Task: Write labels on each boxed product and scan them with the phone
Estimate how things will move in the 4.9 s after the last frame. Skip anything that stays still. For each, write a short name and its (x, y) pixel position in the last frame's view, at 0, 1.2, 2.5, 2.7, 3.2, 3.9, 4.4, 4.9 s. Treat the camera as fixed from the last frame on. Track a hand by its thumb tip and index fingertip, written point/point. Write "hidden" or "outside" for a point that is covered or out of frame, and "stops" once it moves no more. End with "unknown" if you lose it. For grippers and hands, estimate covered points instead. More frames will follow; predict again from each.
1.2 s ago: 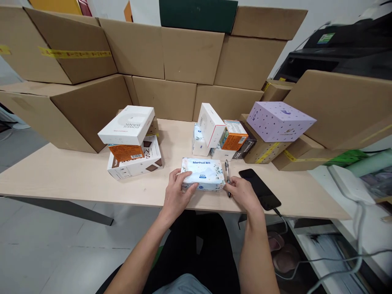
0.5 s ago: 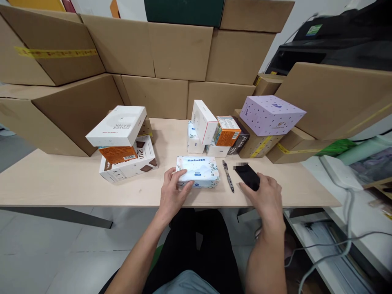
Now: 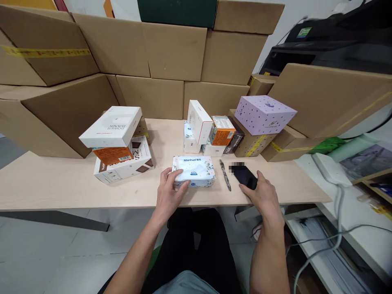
white and blue tissue pack: (194, 171) (194, 171) (194, 171) (191, 170) (177, 156) (175, 139) stops
black smartphone: (247, 179) (221, 181) (253, 180) stops
flat white power bank box: (112, 127) (112, 127) (112, 127) (112, 127) (112, 127) (112, 127) (151, 145) (191, 174)
left hand: (187, 181)/(182, 171) (186, 181)/(182, 171) (183, 180)/(180, 170) (175, 179)/(173, 168) (168, 183)/(161, 171) (136, 151)/(110, 135) (142, 178)/(130, 156) (168, 184)/(157, 158)
right hand: (242, 183)/(259, 171) (217, 192)/(220, 183) (221, 184)/(223, 162) (203, 185)/(196, 165) (174, 170)/(182, 153) (170, 150)/(171, 140) (216, 179)/(204, 174) (220, 181)/(218, 171)

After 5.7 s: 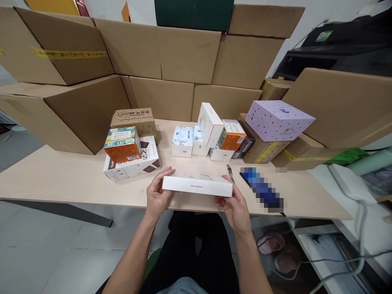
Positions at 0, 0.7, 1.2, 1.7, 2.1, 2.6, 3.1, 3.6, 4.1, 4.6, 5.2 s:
black and clear pen: (231, 175) (231, 175) (240, 177) (247, 171) (252, 168) (244, 164) (241, 163) (262, 164) (245, 169) stops
black smartphone: (262, 189) (262, 189) (262, 189) (262, 189) (262, 189) (262, 189) (262, 189) (262, 189) (262, 189) (261, 185) (253, 185)
left hand: (173, 185)/(171, 171) (178, 190)/(177, 170) (177, 185)/(173, 168) (184, 189)/(188, 182) (185, 187)/(188, 181) stops
right hand: (224, 193)/(224, 176) (226, 196)/(226, 182) (234, 189)/(235, 183) (239, 181)/(241, 185) (230, 169)/(227, 169) (225, 169)/(224, 174) (224, 169)/(223, 174) (238, 170)/(235, 173) (232, 178)/(239, 180) (256, 192)/(271, 181) (241, 197)/(267, 181)

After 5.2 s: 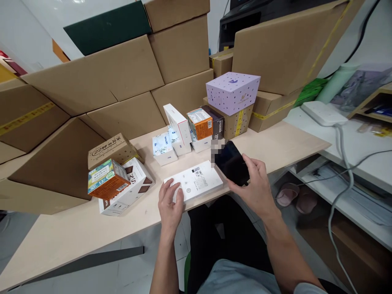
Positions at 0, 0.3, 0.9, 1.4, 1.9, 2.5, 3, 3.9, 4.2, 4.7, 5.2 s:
black and clear pen: (212, 159) (212, 159) (212, 159) (212, 159) (212, 159) (212, 159) (212, 159) (212, 159) (212, 159) (224, 157) (222, 157)
black smartphone: (232, 163) (223, 170) (216, 172) (225, 168) (248, 153) (251, 155) stops
flat white power bank box: (194, 182) (194, 182) (194, 182) (194, 182) (194, 182) (194, 182) (195, 185) (156, 142) stops
small orange box with colorful top: (108, 180) (108, 180) (108, 180) (108, 180) (108, 180) (108, 180) (108, 180) (106, 179) (120, 187) (194, 183) (192, 181)
left hand: (180, 190)/(180, 185) (180, 190)/(181, 185) (180, 191)/(180, 185) (180, 190)/(181, 185) (180, 191)/(181, 185) (176, 190)/(176, 184) (169, 194)/(168, 188) (123, 178)/(95, 180) (130, 196)/(107, 189) (195, 199)/(180, 177) (187, 192)/(175, 178)
right hand: (228, 177)/(242, 153) (223, 183)/(230, 159) (218, 183)/(217, 172) (225, 177)/(227, 162) (247, 159)/(250, 146) (217, 196)/(204, 169) (221, 193)/(207, 172) (141, 158)/(159, 147) (168, 170)/(172, 164) (224, 163)/(228, 156) (223, 160)/(225, 150)

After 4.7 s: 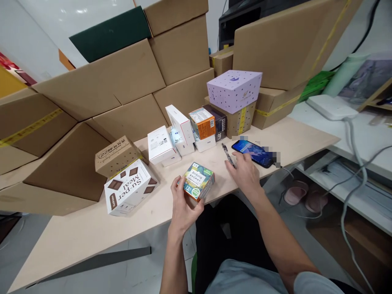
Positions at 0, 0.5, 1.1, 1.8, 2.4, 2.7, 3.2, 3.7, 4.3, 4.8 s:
black and clear pen: (228, 156) (226, 156) (225, 156) (226, 159) (227, 160) (230, 159) (238, 157) (220, 162) (216, 163) (215, 163)
small orange box with colorful top: (198, 183) (197, 180) (186, 175) (189, 175) (194, 176) (196, 176) (206, 176) (202, 177) stops
left hand: (200, 198)/(185, 176) (192, 192)/(180, 178) (177, 181)/(172, 177) (190, 186)/(179, 180) (195, 189)/(183, 177) (207, 192)/(193, 179) (206, 192)/(203, 183) stops
right hand: (228, 162)/(232, 155) (227, 159)/(229, 149) (221, 165)/(220, 163) (220, 161)/(217, 161) (222, 163)/(218, 162) (223, 163)/(221, 160) (229, 156)/(225, 160) (204, 169)/(204, 175) (203, 170)/(206, 178) (203, 169)/(205, 178)

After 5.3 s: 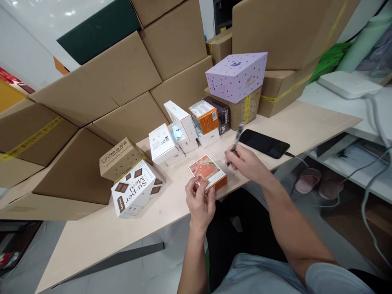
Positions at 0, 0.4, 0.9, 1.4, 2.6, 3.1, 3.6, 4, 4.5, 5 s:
black and clear pen: (236, 144) (225, 154) (228, 153) stops
black smartphone: (263, 144) (263, 144) (259, 142) (258, 143) (221, 169) (246, 152) (261, 143) (260, 141) (265, 143) (265, 143)
small orange box with colorful top: (208, 174) (208, 174) (208, 174) (208, 174) (208, 174) (208, 174) (196, 174) (184, 167) (183, 164) (181, 164)
left hand: (209, 188)/(208, 181) (209, 188)/(206, 180) (209, 188)/(207, 180) (209, 188)/(207, 180) (209, 189)/(206, 179) (209, 189)/(208, 180) (195, 188)/(191, 180) (183, 177)/(180, 170) (126, 196)/(108, 202) (122, 216)/(127, 216)
right hand: (225, 153)/(225, 158) (225, 161)/(230, 159) (244, 148)/(257, 135) (256, 152)/(265, 132) (226, 184)/(221, 172) (246, 163)/(244, 149) (259, 149)/(260, 137) (252, 148)/(254, 137) (207, 186)/(201, 186) (176, 182)/(177, 167)

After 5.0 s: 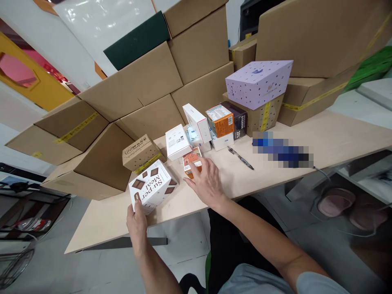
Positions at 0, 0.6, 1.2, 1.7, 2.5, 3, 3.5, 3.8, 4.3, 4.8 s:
small orange box with colorful top: (194, 163) (199, 166) (177, 176) (169, 172) stops
white Super Meal box: (153, 187) (156, 201) (146, 224) (166, 221) (211, 170) (207, 167) (212, 177) (214, 181) stops
left hand: (137, 201)/(140, 203) (135, 215)/(138, 213) (123, 243)/(126, 232) (137, 236)/(142, 222) (194, 190)/(186, 178) (195, 190)/(185, 182) (190, 194)/(185, 187) (186, 200)/(185, 194) (187, 203)/(190, 195) (195, 196)/(188, 190)
right hand: (187, 179)/(189, 165) (199, 180)/(198, 165) (183, 188)/(176, 175) (187, 174)/(184, 172) (234, 161)/(228, 149) (236, 168)/(230, 153) (249, 167)/(235, 158) (249, 177)/(241, 171) (244, 185)/(242, 183) (242, 181)/(241, 179)

